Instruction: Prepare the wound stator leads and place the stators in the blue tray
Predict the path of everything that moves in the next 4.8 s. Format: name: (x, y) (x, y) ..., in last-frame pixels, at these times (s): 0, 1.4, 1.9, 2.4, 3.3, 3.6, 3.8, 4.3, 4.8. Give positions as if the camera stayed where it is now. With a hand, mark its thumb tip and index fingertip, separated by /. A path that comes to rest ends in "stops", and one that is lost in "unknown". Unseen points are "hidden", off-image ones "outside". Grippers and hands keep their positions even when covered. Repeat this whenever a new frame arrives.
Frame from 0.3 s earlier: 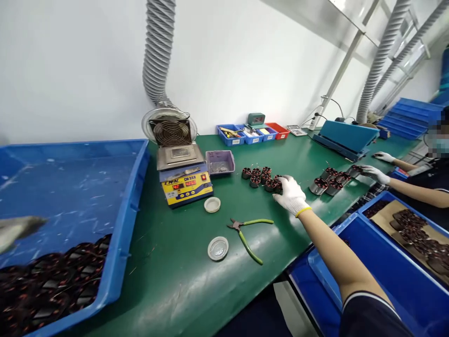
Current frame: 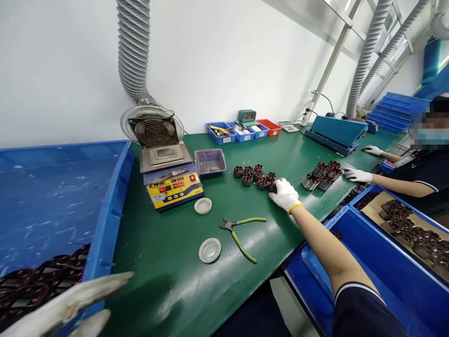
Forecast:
wound stator with copper coils: (273, 187) (115, 287) (147, 294) (101, 288) (172, 273) (198, 257) (196, 257) (218, 243) (209, 249)
right hand: (270, 195)/(273, 187) (181, 260)/(176, 249) (134, 290)/(146, 283) (170, 260)/(168, 270) (210, 270)/(189, 249) (226, 257)/(205, 241) (226, 258)/(206, 240) (234, 250)/(223, 230) (227, 254)/(218, 234)

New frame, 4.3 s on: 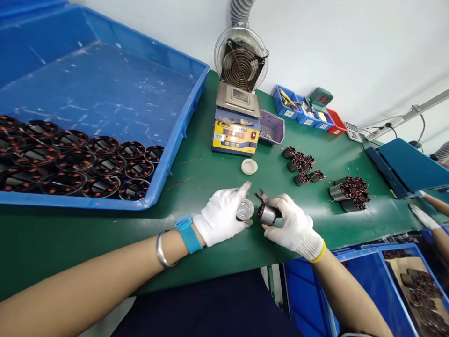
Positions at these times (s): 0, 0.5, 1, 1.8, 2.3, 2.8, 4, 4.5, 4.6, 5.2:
wound stator with copper coils: (268, 214) (260, 215) (258, 211) (245, 69) (245, 78) (291, 142) (315, 208) stops
wound stator with copper coils: (302, 179) (302, 179) (302, 179) hidden hidden hidden (246, 201) (225, 214) (220, 205) (213, 202)
left hand: (248, 220)/(249, 184) (245, 216)/(252, 184) (244, 216)/(251, 185) (251, 211)/(247, 184) (251, 209)/(246, 183) (249, 207)/(244, 183) (240, 189)/(246, 186) unknown
right hand: (269, 226)/(266, 203) (261, 226)/(260, 203) (260, 216)/(249, 211) (242, 82)/(241, 78) (237, 75)/(250, 75) (290, 141)/(299, 125) (257, 214)/(255, 201) (233, 195)/(231, 194) (224, 200)/(222, 201) (249, 198)/(248, 211)

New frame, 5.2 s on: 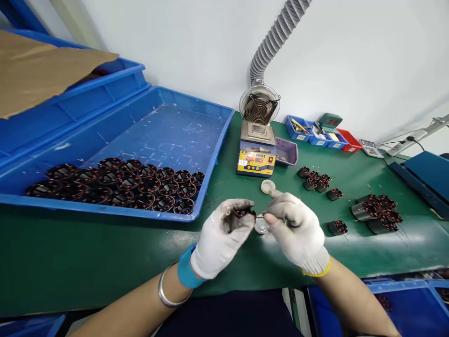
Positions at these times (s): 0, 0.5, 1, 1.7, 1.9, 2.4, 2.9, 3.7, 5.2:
wound stator with copper coils: (242, 216) (256, 227) (276, 235) (285, 232) (284, 233) (277, 231) (278, 232) (294, 162) (326, 177)
left hand: (250, 213)/(249, 205) (263, 238)/(244, 193) (259, 232)/(253, 236) (266, 235)/(268, 202) (263, 230)/(269, 203) (262, 233)/(269, 202) (262, 235)/(266, 201) (272, 241)/(267, 208) (270, 225)/(264, 205)
right hand: (275, 211)/(274, 222) (252, 239)/(253, 209) (281, 245)/(274, 219) (289, 242)/(282, 219) (286, 243)/(280, 220) (280, 241)/(273, 218) (281, 244)/(274, 219) (296, 165)/(290, 159) (323, 179)/(325, 161)

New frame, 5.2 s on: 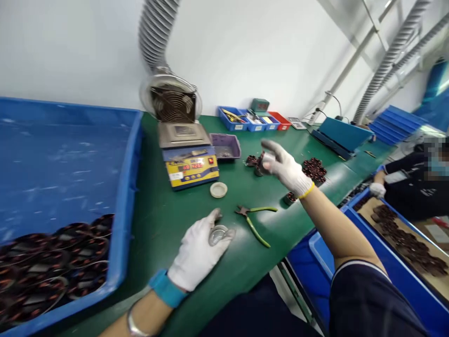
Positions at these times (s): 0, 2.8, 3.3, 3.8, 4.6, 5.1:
wound stator with copper coils: (266, 162) hidden hidden hidden (294, 209) (294, 209)
wound stator with copper coils: hidden hidden hidden (248, 219) (267, 245) (278, 245)
small round flux dish: (219, 236) hidden hidden (251, 249) stops

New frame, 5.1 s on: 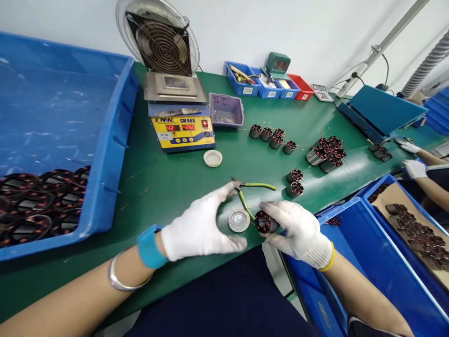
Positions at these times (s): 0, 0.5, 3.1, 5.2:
wound stator with copper coils: (265, 222) (237, 219) (232, 105) hidden
wound stator with copper coils: (255, 132) (255, 132) hidden (167, 228)
small round flux dish: (239, 220) (233, 218) (216, 191) hidden
left hand: (243, 230)/(239, 187) (234, 217)/(237, 188) (228, 187)/(211, 166) (128, 186)/(158, 211)
right hand: (266, 231)/(261, 206) (252, 233)/(248, 209) (243, 127)/(247, 109) (113, 235)/(46, 274)

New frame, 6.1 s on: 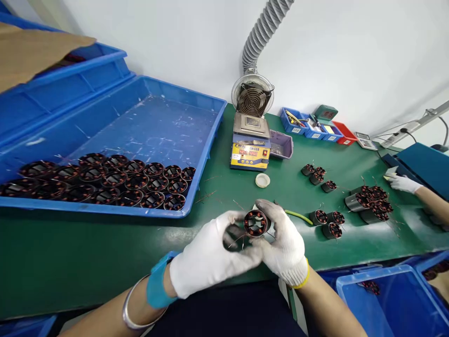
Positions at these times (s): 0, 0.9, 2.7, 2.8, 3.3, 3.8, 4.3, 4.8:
wound stator with copper coils: (256, 223) (278, 223) (266, 100) (257, 104) (258, 104) (287, 156) (317, 210) hidden
right hand: (255, 232)/(256, 205) (281, 230)/(276, 209) (262, 104)/(264, 99) (255, 111)/(257, 104) (255, 101)/(265, 105) unknown

